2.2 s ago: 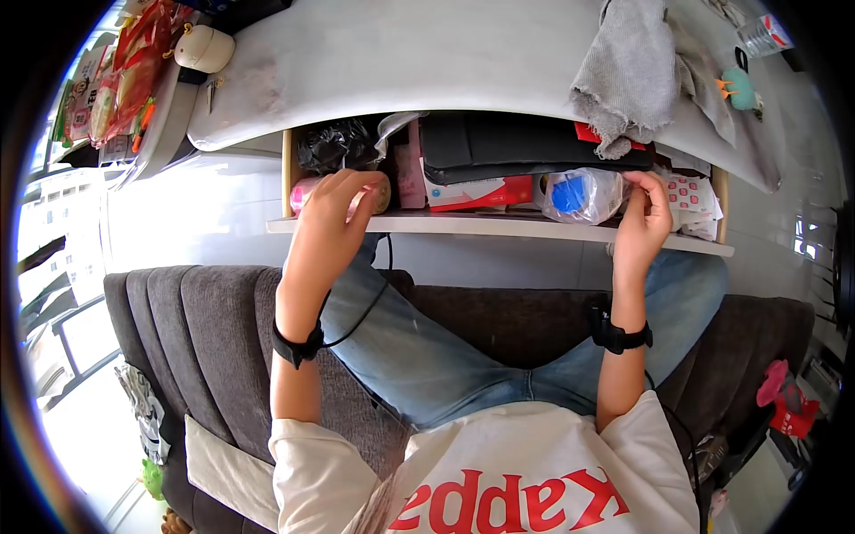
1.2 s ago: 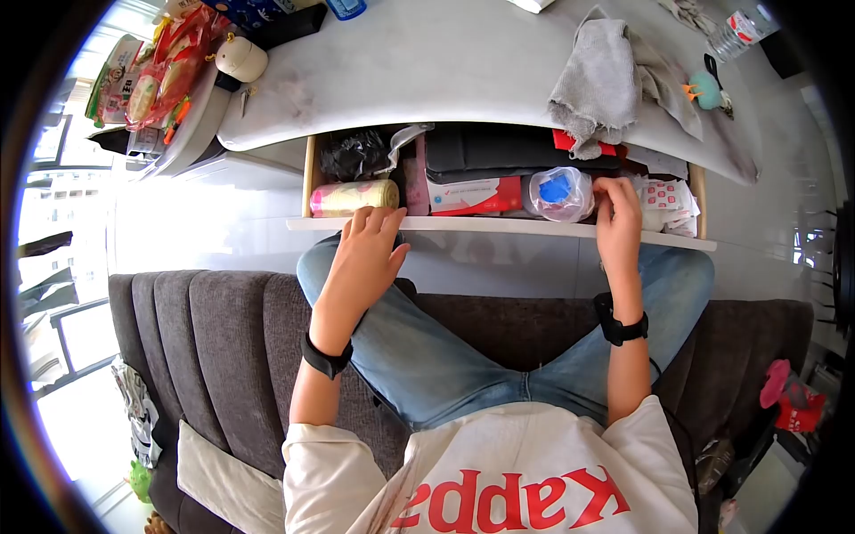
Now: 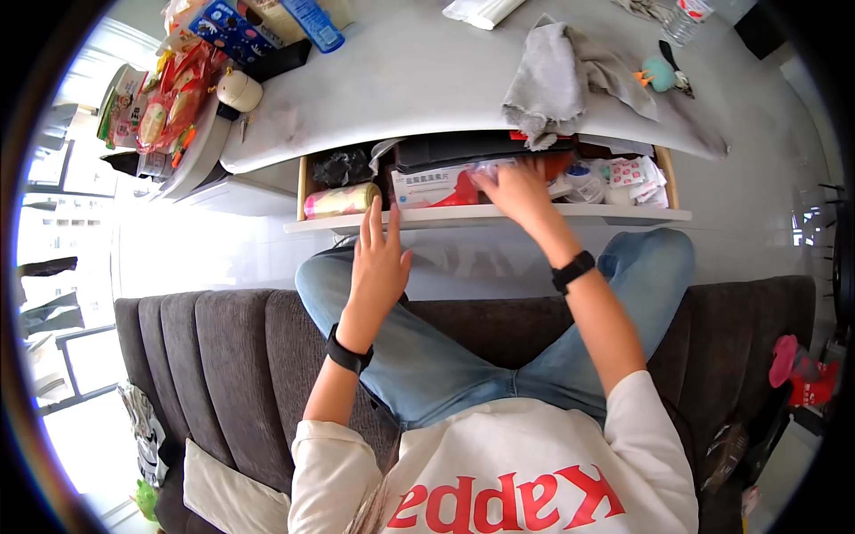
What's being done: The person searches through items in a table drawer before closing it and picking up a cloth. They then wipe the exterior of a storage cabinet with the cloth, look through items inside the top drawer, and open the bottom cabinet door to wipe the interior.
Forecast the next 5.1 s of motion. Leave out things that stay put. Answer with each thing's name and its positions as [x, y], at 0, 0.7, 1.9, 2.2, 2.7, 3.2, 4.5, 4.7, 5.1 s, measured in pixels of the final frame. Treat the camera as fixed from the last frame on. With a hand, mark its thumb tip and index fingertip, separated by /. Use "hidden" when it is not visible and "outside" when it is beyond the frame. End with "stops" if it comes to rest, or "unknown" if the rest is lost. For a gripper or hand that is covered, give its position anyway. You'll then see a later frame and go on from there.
wide white drawer: [488, 214] [504, 186] [507, 222] stops
white tape roll in clear bag: [489, 175] [510, 161] [512, 203] stops
flat black case: [474, 147] [474, 147] [474, 147] [474, 147] [474, 147] [474, 147] [493, 158] stops
red paper envelope: [521, 136] [521, 136] [521, 136] [521, 136] [521, 136] [521, 136] [542, 143] stops
left hand: [408, 249]/[395, 209] [459, 210]/[441, 193] [492, 217]/[492, 199] [488, 236]/[480, 193] [510, 231]/[503, 186] [486, 214]/[472, 170] [418, 154]/[421, 153] [415, 154]/[414, 156] [410, 141]/[411, 146]
right hand: [477, 181]/[495, 165] [529, 250]/[542, 214] [527, 246]/[539, 212] [526, 246]/[538, 212] [525, 245]/[537, 212] [528, 240]/[540, 210] [571, 158]/[568, 148] [563, 159]/[560, 152] [541, 178]/[566, 146]

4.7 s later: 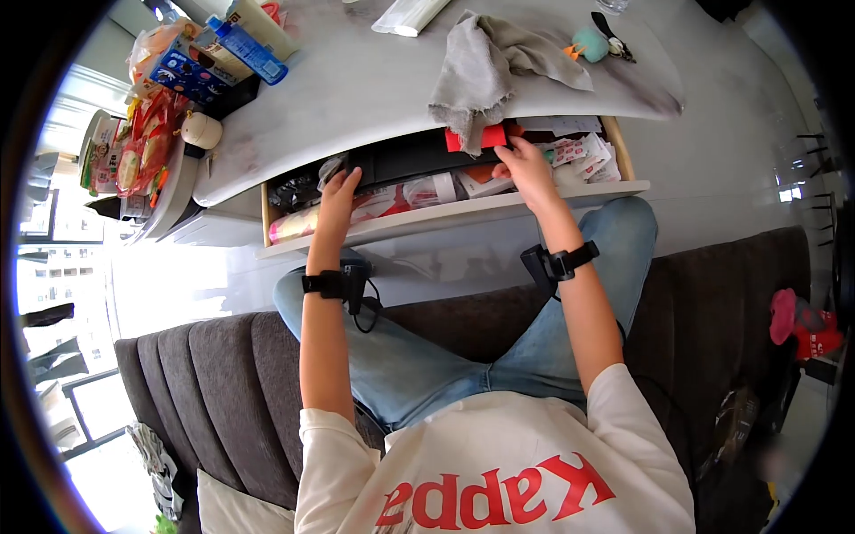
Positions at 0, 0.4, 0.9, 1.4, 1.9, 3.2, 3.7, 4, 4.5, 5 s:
wide white drawer: [454, 212] [454, 212] [438, 182] [448, 183] [467, 211] [446, 214] stops
white tape roll in clear bag: [430, 191] [430, 191] [430, 191] [430, 191] [440, 195] [355, 209] [337, 197] [365, 181] [367, 190] [325, 195]
flat black case: [425, 159] [418, 158] [412, 150] [412, 150] [412, 150] [412, 150] [416, 173] stops
left hand: [356, 166]/[360, 169] [352, 155]/[357, 160] [371, 207]/[362, 178] [403, 183]/[397, 157] [437, 211]/[410, 191] [356, 194]/[315, 181] [346, 195]/[306, 177] [365, 161]/[344, 161] [345, 173]/[343, 166] [355, 197]/[296, 176]
right hand: [497, 146]/[496, 140] [475, 168]/[496, 133] [452, 180]/[464, 138] [459, 187]/[468, 156] [458, 225]/[469, 198] [454, 200]/[448, 174] [440, 206]/[447, 188] [442, 210]/[448, 189] [446, 214]/[451, 187] [434, 199]/[431, 171]

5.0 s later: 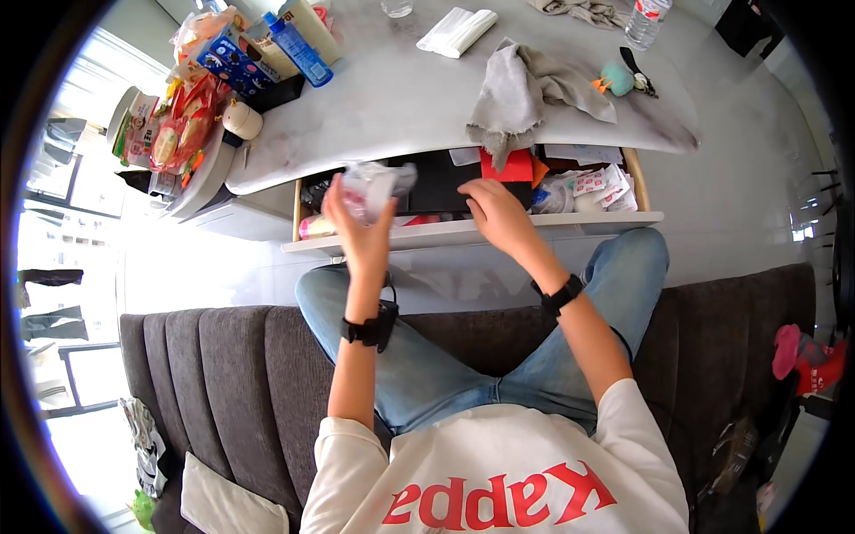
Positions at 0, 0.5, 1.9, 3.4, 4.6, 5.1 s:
white tape roll in clear bag: [370, 191] [343, 197] [376, 193] [368, 185] [369, 182] [383, 205]
left hand: [391, 201]/[338, 173] [361, 208]/[317, 183] [374, 194]/[357, 181] [364, 182]/[348, 172] [345, 177]/[351, 182] [367, 182]/[375, 184]
right hand: [463, 212]/[462, 185] [471, 209]/[439, 180] [485, 200]/[470, 182] [455, 224]/[458, 205] [456, 231]/[460, 215] [458, 237]/[462, 219]

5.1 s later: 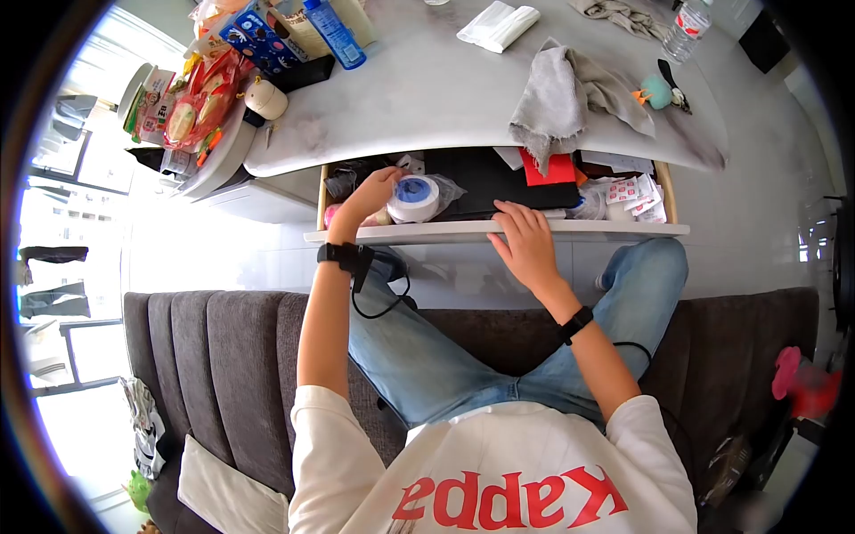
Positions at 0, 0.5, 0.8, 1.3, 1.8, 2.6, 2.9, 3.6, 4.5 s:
white tape roll in clear bag: [414, 198] [403, 194] [529, 203] [578, 182] [590, 183] [597, 173] [598, 174] [613, 181] [603, 206]
flat black case: [494, 184] [494, 184] [494, 184] [494, 184] [494, 184] [494, 184] [505, 184] [500, 180] [498, 157]
red paper envelope: [548, 167] [548, 167] [548, 167] [548, 167] [548, 167] [548, 167] [548, 167] [549, 165] [536, 151]
left hand: [399, 172]/[407, 175] [381, 171]/[396, 171] [511, 173]/[518, 178] [572, 167]/[561, 161] [595, 181]/[578, 155] [583, 208]/[580, 200] [565, 204]/[569, 193] [536, 221]/[573, 199] [453, 177]/[479, 164]
right hand: [494, 237]/[500, 220] [556, 201]/[573, 194] [547, 228]/[558, 216] [595, 206]/[613, 175] [581, 203]/[600, 165] [608, 176]/[622, 175] [604, 185]/[620, 179] [633, 180]/[625, 184] [622, 199]/[611, 207]

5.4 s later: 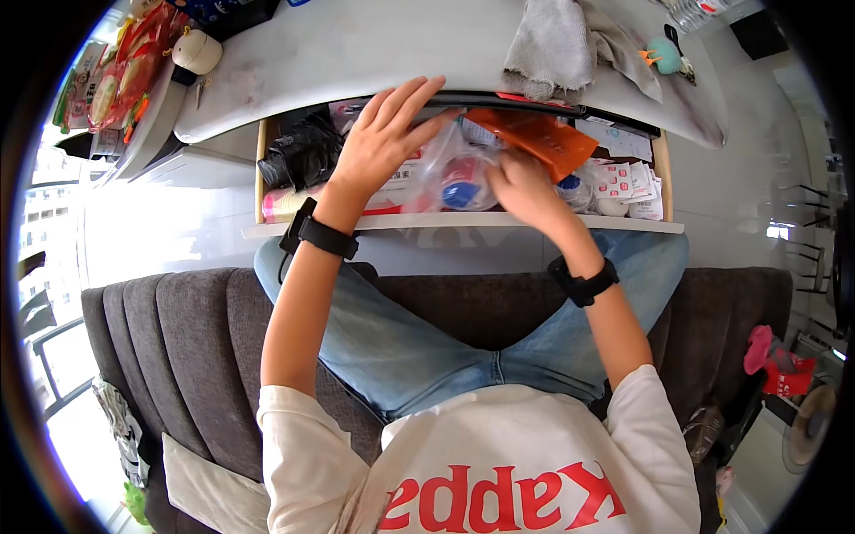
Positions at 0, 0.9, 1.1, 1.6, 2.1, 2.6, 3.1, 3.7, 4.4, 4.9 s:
white tape roll in clear bag: [462, 180] [453, 171] [458, 173] [464, 175] [477, 169] [498, 148] [499, 146] [490, 158] [485, 185] [492, 186]
flat black case: [461, 100] [464, 104] [471, 114] [483, 121] [480, 125] [480, 115] [477, 115] [484, 125] [485, 139] [487, 141]
red paper envelope: [528, 97] [532, 104] [535, 111] [551, 119] [550, 119] [551, 108] [545, 109] [550, 112] [549, 126] [546, 128]
orange packet: [541, 139] [544, 147] [552, 151] [577, 147] stops
left hand: [409, 125]/[457, 109] [414, 129]/[451, 114] [414, 148]/[443, 130] [418, 158]/[446, 136] [424, 167]/[443, 148] [436, 169]/[443, 138] [486, 194]/[489, 191] [478, 196]/[475, 193] [447, 187]/[466, 138] [463, 193]/[468, 143]
right hand: [486, 164]/[498, 163] [465, 178]/[460, 145] [475, 193]/[468, 156] [470, 180]/[480, 165] [493, 146]/[498, 142] [489, 164]/[499, 130] [496, 154]/[511, 129] [506, 174]/[496, 150] [486, 219]/[471, 191] [479, 241]/[497, 204]

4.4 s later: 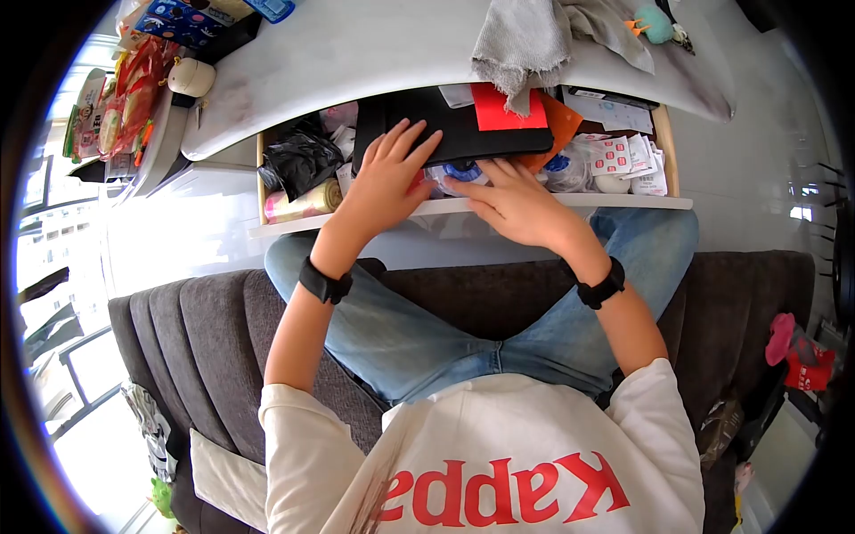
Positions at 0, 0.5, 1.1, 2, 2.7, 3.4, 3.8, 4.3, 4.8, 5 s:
wide white drawer: [472, 204] [472, 204] [473, 182] [473, 136] [448, 114] hidden hidden hidden hidden hidden
grey cloth: [537, 43] [537, 43] [537, 43] [537, 43] [575, 57] [493, 89] [623, 129] [483, 84] [296, 101] [282, 120]
left hand: [426, 181]/[438, 130] [443, 185]/[443, 135] [433, 162]/[436, 126] [436, 184]/[437, 162] [434, 142]/[426, 112] [454, 180]/[459, 126] [585, 182]/[609, 140] [421, 137]/[436, 86] [268, 182]/[255, 139] [219, 219]/[221, 193]
right hand: [468, 210]/[452, 182] [460, 232]/[476, 193] [496, 203]/[503, 173] [505, 180]/[494, 150] [518, 87]/[568, 35] [508, 155]/[494, 136] [612, 175]/[630, 135] [485, 116]/[461, 80] [299, 153]/[259, 118] [280, 170]/[233, 128]

